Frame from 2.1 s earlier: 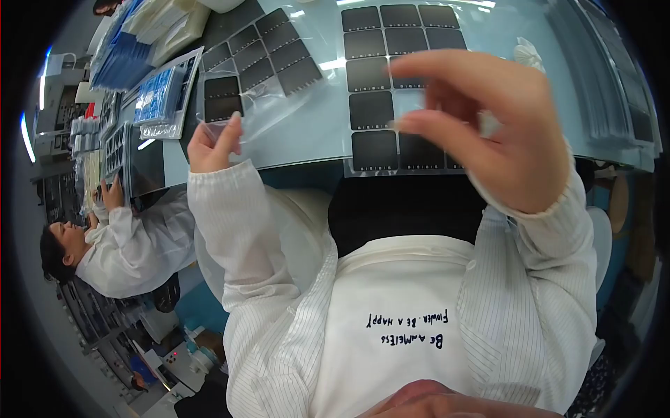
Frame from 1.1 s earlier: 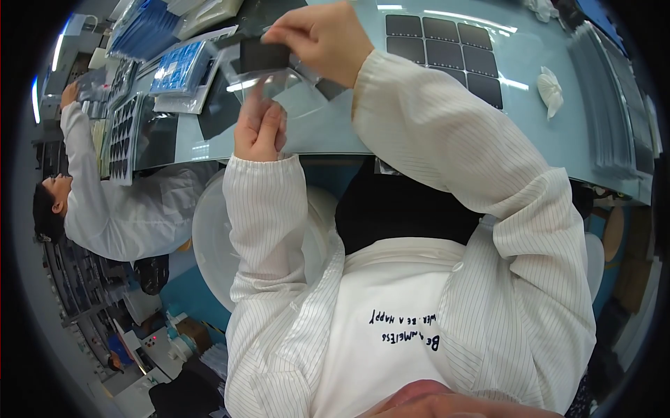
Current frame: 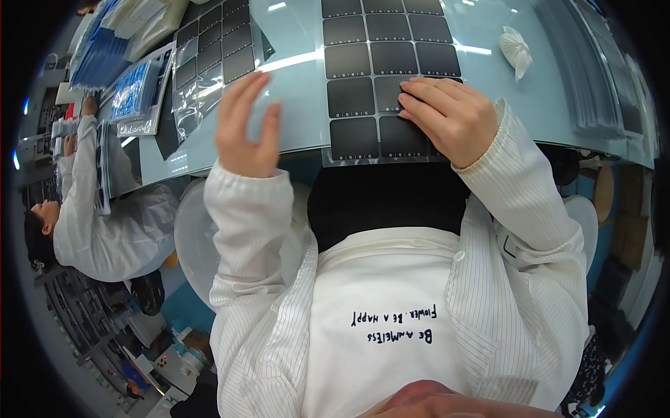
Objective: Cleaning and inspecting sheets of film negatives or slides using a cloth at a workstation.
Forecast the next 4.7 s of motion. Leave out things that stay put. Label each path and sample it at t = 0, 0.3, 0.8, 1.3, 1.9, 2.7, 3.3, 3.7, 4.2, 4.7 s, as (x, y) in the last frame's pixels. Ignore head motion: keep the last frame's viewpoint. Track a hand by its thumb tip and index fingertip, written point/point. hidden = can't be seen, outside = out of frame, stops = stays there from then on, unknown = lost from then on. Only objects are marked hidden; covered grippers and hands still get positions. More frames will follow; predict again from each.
crumpled white cloth: (514, 51) (514, 51) (509, 51) (459, 62) (371, 93) (356, 49) (329, 94) (315, 119) (383, 85) (317, 114)
left hand: (273, 105)/(263, 75) (308, 106)/(316, 67) (308, 102)/(311, 65) (300, 96)/(306, 62) (304, 98)/(304, 63) (305, 101)/(309, 65) (283, 102)/(283, 53) (287, 112)/(287, 51) (297, 96)/(291, 42) (297, 91)/(291, 36)
right hand: (409, 110)/(412, 98) (410, 112)/(406, 95) (514, 55)/(531, 45) (476, 36)/(490, 28) (379, 103)/(382, 86) (357, 85)/(357, 65) (325, 106)/(319, 84) (331, 132)/(330, 110) (351, 112)/(364, 95) (314, 131)/(324, 109)

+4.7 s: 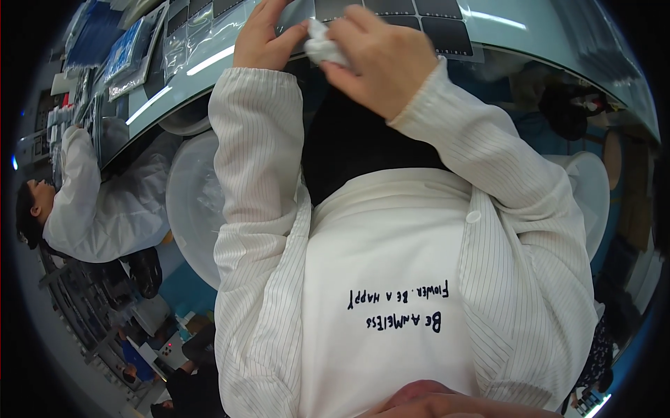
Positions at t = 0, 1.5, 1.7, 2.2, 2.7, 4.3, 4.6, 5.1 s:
crumpled white cloth: (326, 46) (329, 57) outside outside outside (408, 4) (378, 12) outside
left hand: (304, 26)/outside (307, 42)/outside (310, 48)/outside (301, 52)/outside (292, 51)/(279, 1) (292, 49)/(303, 14) (293, 51)/(303, 14) (309, 54)/(326, 13)
right hand: (323, 61)/(333, 39) (348, 65)/(333, 40) outside outside outside (423, 7)/outside outside outside

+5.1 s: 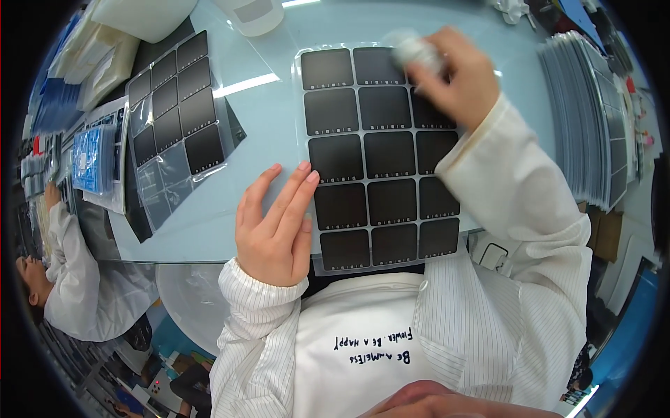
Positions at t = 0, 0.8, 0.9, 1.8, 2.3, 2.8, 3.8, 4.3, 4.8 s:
small dark film piece: (393, 201) (393, 201) (393, 201) (393, 201) (393, 201) (393, 201) (394, 207) (415, 195) (571, 171)
full sheet of dark film squares: (388, 154) (388, 154) (388, 154) (388, 154) (388, 154) (388, 154) (386, 150) (396, 134) (549, 117)
crumpled white cloth: (415, 52) (449, 63) (421, 120) (424, 246) (532, 146) stops
left hand: (295, 221)/(311, 175) (297, 213)/(311, 169) (295, 212)/(308, 168) (289, 204)/(304, 166) unknown
right hand: (410, 77)/(416, 55) (438, 69)/(453, 59) (424, 132)/(432, 114) (430, 245)/(434, 229) (524, 154)/(543, 138) (401, 259)/(390, 258) (408, 260)/(397, 266) (441, 242)/(433, 255) (600, 217)/(598, 204)

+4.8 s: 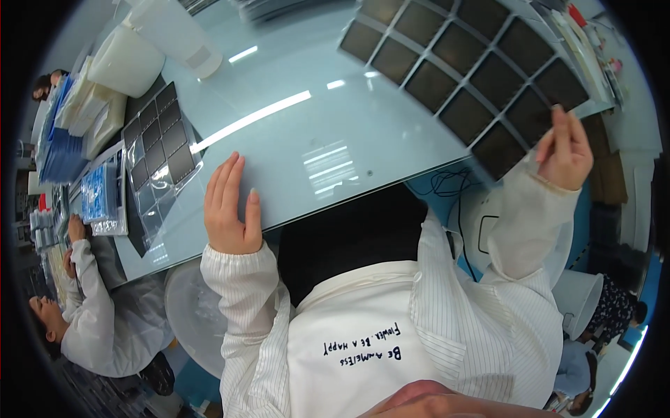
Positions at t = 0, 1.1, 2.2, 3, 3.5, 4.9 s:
full sheet of dark film squares: (461, 50) (536, 29) stops
full sheet of dark film squares: hidden hidden hidden outside outside (344, 180)
left hand: (251, 194)/(242, 159) (254, 189)/(244, 159) (260, 183)/(248, 161) (255, 182)/(248, 161) (253, 180)/(247, 161) (264, 237)/(209, 190)
right hand: (554, 111)/(548, 101) (598, 79)/(614, 97) outside outside outside (442, 175)/(438, 109)

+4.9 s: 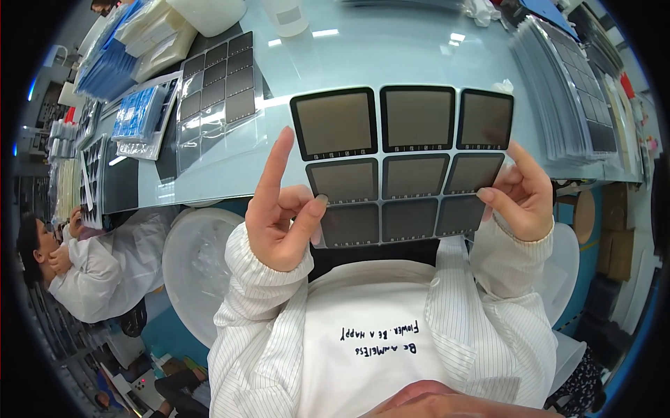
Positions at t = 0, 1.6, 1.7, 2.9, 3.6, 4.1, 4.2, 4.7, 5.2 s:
full sheet of dark film squares: (408, 167) (401, 180) (400, 180) (391, 171) (400, 139) (424, 140) (429, 143) (443, 146) (451, 150)
left hand: (312, 200)/(274, 137) (302, 228)/(256, 153) (301, 229)/(256, 153) (277, 212)/(238, 154) (273, 202)/(263, 164) (301, 214)/(270, 159) (308, 218)/(279, 161) (325, 222)/(297, 161) (328, 228)/(306, 166)
right hand: (487, 192)/(499, 132) (479, 217)/(476, 179) (478, 218)/(475, 179) (503, 173)/(489, 163) (536, 147)/(532, 112) (548, 145)/(546, 116) (547, 146)/(544, 117) (551, 149)/(549, 124) (550, 149)/(549, 124)

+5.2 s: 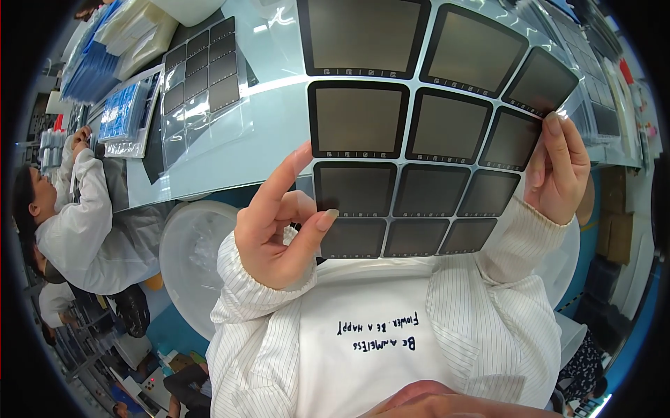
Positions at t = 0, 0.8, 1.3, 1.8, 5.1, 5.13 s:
full sheet of dark film squares: (448, 127) (465, 140) (436, 133) (408, 124) (427, 96) (416, 101)
left hand: (319, 215)/(292, 150) (318, 220)/(305, 160) (297, 218)/(277, 163) (273, 211)/(246, 160) (281, 198)/(277, 133) (284, 202)/(281, 138)
right hand: (553, 128)/(551, 101) (602, 115)/(596, 87) (592, 103)/(583, 69) (584, 86)/(574, 51) (582, 15)/(560, 6) (565, 24)/(543, 13)

